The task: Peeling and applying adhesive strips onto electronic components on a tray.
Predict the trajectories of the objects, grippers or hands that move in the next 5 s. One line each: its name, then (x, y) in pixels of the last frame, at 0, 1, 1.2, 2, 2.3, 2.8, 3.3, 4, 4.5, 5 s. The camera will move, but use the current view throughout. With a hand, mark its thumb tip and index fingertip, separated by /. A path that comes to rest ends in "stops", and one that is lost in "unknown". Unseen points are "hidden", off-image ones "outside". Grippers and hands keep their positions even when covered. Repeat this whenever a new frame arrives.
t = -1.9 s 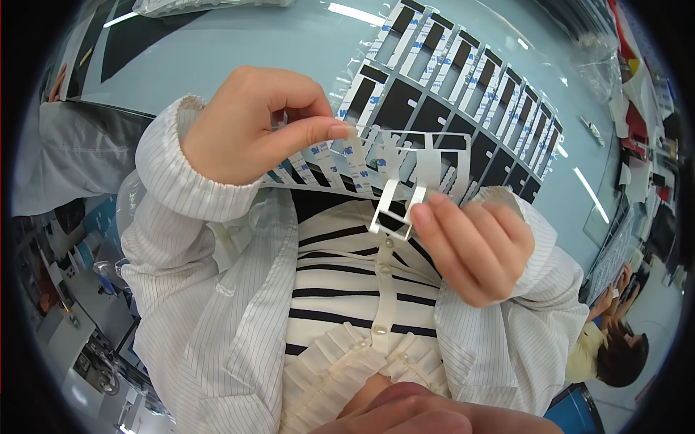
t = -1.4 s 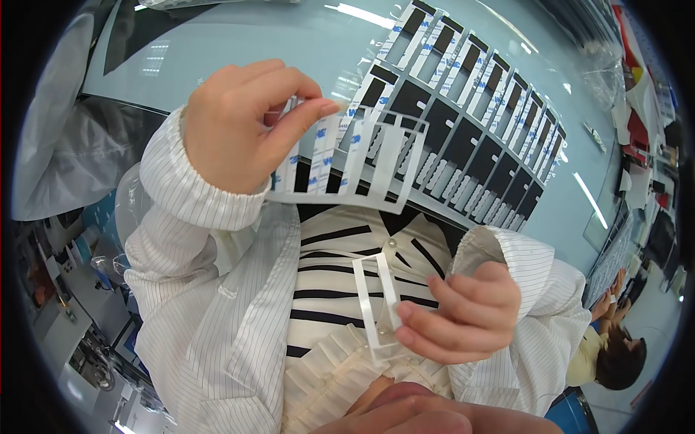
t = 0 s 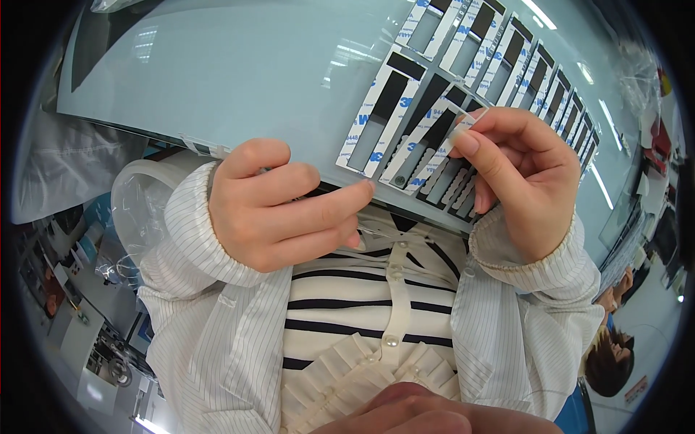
white 3M adhesive backing sheet: (367, 228) (367, 227) (367, 223) (368, 223) (368, 225) (367, 227) (376, 230) (390, 238) (393, 240) (398, 240)
white 3M adhesive frame strip: hidden (428, 148) (426, 143) (423, 140) (419, 143) (416, 142) (414, 141) (408, 139) (405, 134) (410, 130)
left hand: (348, 218)/(315, 213) (347, 222)/(307, 214) (348, 215)/(302, 210) (346, 217)/(307, 210) (348, 212)/(313, 206) (335, 204)/(313, 208) (338, 205)/(330, 202) (361, 221)/(355, 203) (368, 231)/(348, 218) (366, 236)/(353, 219)

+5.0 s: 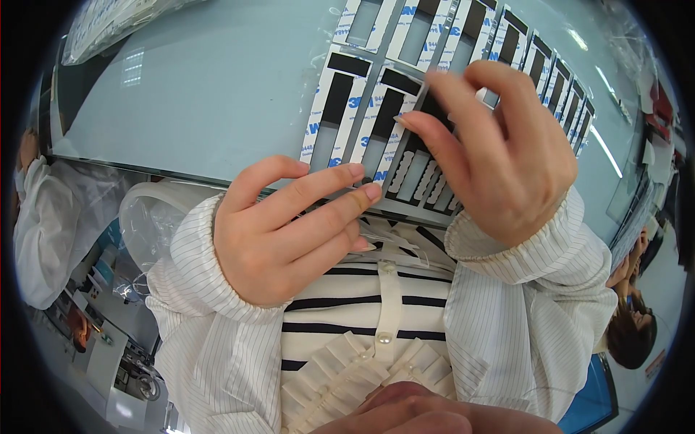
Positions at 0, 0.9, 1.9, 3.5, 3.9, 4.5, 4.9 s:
white 3M adhesive backing sheet: (386, 239) (393, 235) (413, 235) (416, 264) (415, 228) (413, 173) (426, 203)
white 3M adhesive frame strip: hidden hidden hidden (471, 222) (478, 211) (437, 298) (546, 266)
left hand: (354, 237)/(338, 223) (355, 239)/(351, 221) (371, 226)/(360, 213) (425, 255)/(430, 231) (426, 216)/(439, 183) (370, 109)/(350, 106) (374, 163)/(366, 156)
right hand: (428, 114)/(439, 84) (430, 192)/(423, 100) (449, 189)/(457, 74) (489, 244)/(484, 224) (504, 212)/(512, 208) (467, 297)/(457, 309) (548, 246)/(553, 253)

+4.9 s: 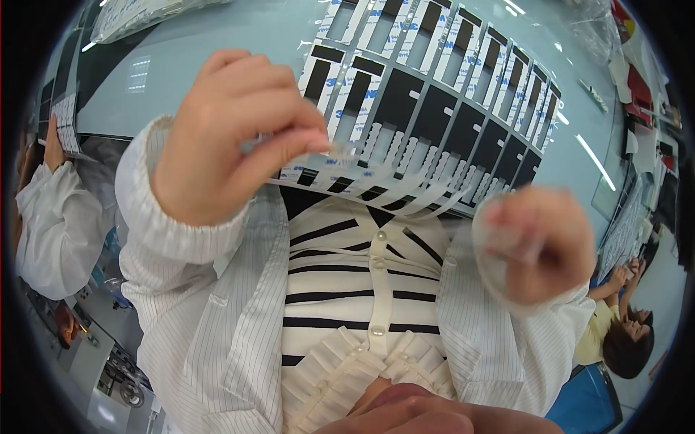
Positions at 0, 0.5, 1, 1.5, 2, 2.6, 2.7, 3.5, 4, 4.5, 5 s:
white 3M adhesive backing sheet: (358, 179) (474, 238) (471, 236) (453, 239) (355, 221) (352, 220) stops
white 3M adhesive frame strip: (494, 239) (527, 142) (523, 142) (504, 143) (391, 126) (390, 125) (390, 125) (387, 125) (388, 126) (384, 116) (386, 120)
left hand: (307, 142)/(298, 134) (437, 224)/(428, 227) (440, 221)/(428, 227) (417, 223)/(402, 228) (333, 221)/(320, 209) (324, 210)/(303, 216) (322, 209)/(299, 217) (318, 211)/(302, 214) stops
right hand: (500, 221)/(492, 215) (553, 136)/(543, 116) (548, 139)/(539, 120) (531, 140)/(523, 119) (420, 120)/(415, 105) (419, 119)/(415, 102) (419, 119)/(415, 102) (417, 119)/(413, 102) (418, 120)/(414, 103) (416, 109)/(411, 95) (418, 112)/(412, 97)

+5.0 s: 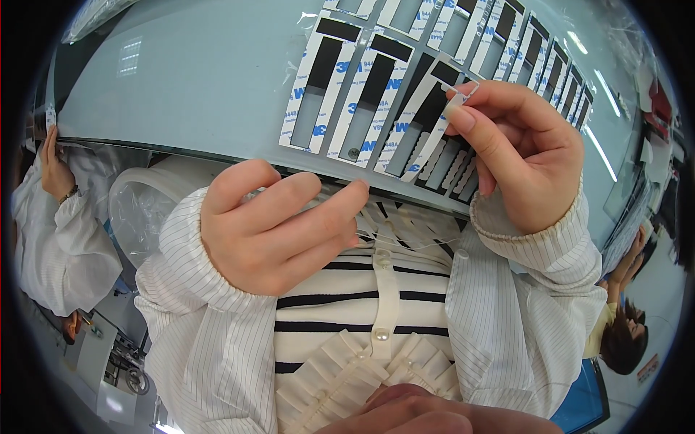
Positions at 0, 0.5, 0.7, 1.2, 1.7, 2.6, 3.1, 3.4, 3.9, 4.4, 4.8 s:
white 3M adhesive backing sheet: (371, 228) (389, 247) (395, 246) (377, 223) (385, 231) (410, 227) (401, 219) (403, 232) (402, 223) (407, 226) (403, 218)
white 3M adhesive frame strip: (424, 122) (439, 142) (450, 138) (423, 122) (429, 134) (432, 122) (407, 123) (410, 136) (402, 106) stops
left hand: (333, 215)/(320, 222) (361, 237)/(338, 243) (380, 240)/(343, 235) (357, 219)/(328, 216) (369, 224)/(340, 223) (376, 215)/(381, 197) (367, 217)/(360, 203) (371, 232)/(359, 232) (369, 217)/(352, 219) (376, 223)/(362, 208) (371, 213)/(363, 198)
right hand: (461, 117)/(452, 96) (478, 145)/(470, 120) (491, 138)/(484, 113) (462, 120)/(458, 96) (467, 137)/(465, 111) (478, 120)/(483, 93) (451, 118)/(456, 98) (461, 142)/(467, 115) (456, 153)/(463, 90) (456, 162)/(462, 92) (445, 145)/(454, 66)

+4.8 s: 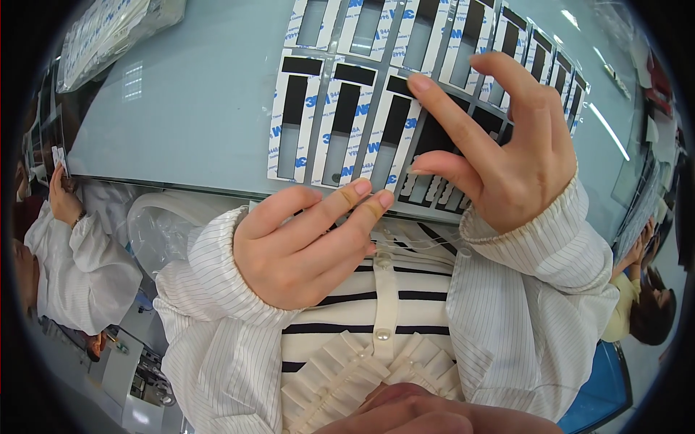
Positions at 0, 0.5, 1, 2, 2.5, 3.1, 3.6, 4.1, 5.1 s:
white 3M adhesive backing sheet: (389, 239) (385, 239) (399, 263) (396, 302) (377, 288) (383, 211) (391, 255) (403, 253) (403, 244)
white 3M adhesive frame strip: hidden hidden hidden (435, 281) (427, 267) (416, 320) (536, 222) (452, 174) (449, 155)
left hand: (358, 236)/(350, 223) (353, 240)/(354, 229) (340, 250)/(336, 245) (386, 314)/(376, 292) (379, 280)/(370, 263) (359, 151)/(314, 154) (363, 252)/(343, 239) (367, 248)/(350, 241) (375, 244)/(351, 241)
right hand: (423, 164)/(422, 83) (401, 249)/(389, 173) (461, 247)/(445, 222) (472, 253)/(455, 236) (462, 269)/(468, 264) (446, 325)/(436, 341) (568, 220)/(572, 198) (486, 169)/(478, 148) (481, 152)/(480, 133)

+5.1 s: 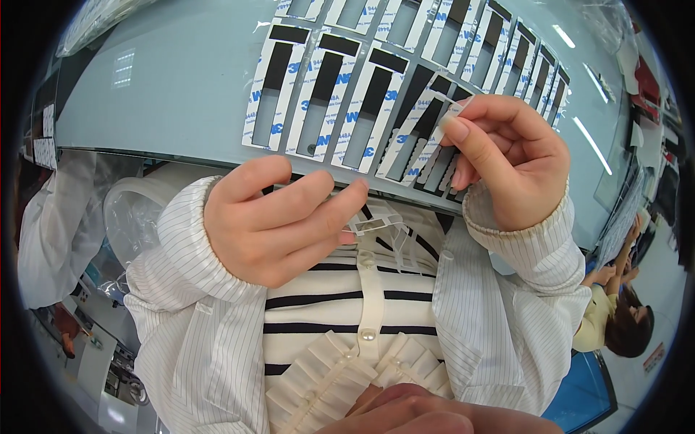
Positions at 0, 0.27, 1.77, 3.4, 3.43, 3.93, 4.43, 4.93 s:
white 3M adhesive backing sheet: (371, 226) (375, 223) (351, 228) (375, 212) (375, 213) (377, 227) (365, 236) (383, 221)
white 3M adhesive frame strip: (421, 132) (424, 130) (397, 122) (407, 126) (407, 127) (406, 134) (387, 138) (401, 129)
left hand: (343, 225)/(316, 218) (336, 221)/(315, 214) (313, 224)/(288, 215) (341, 204)/(326, 191) (342, 205)/(327, 192) (331, 218)/(346, 197) (328, 240)/(305, 232) (339, 226)/(339, 208)
right hand: (454, 129)/(454, 112) (456, 126)/(455, 109) (430, 122)/(432, 101) (439, 121)/(439, 102) (439, 122)/(439, 102) (443, 136)/(443, 112) (427, 131)/(431, 115) (434, 120)/(438, 111)

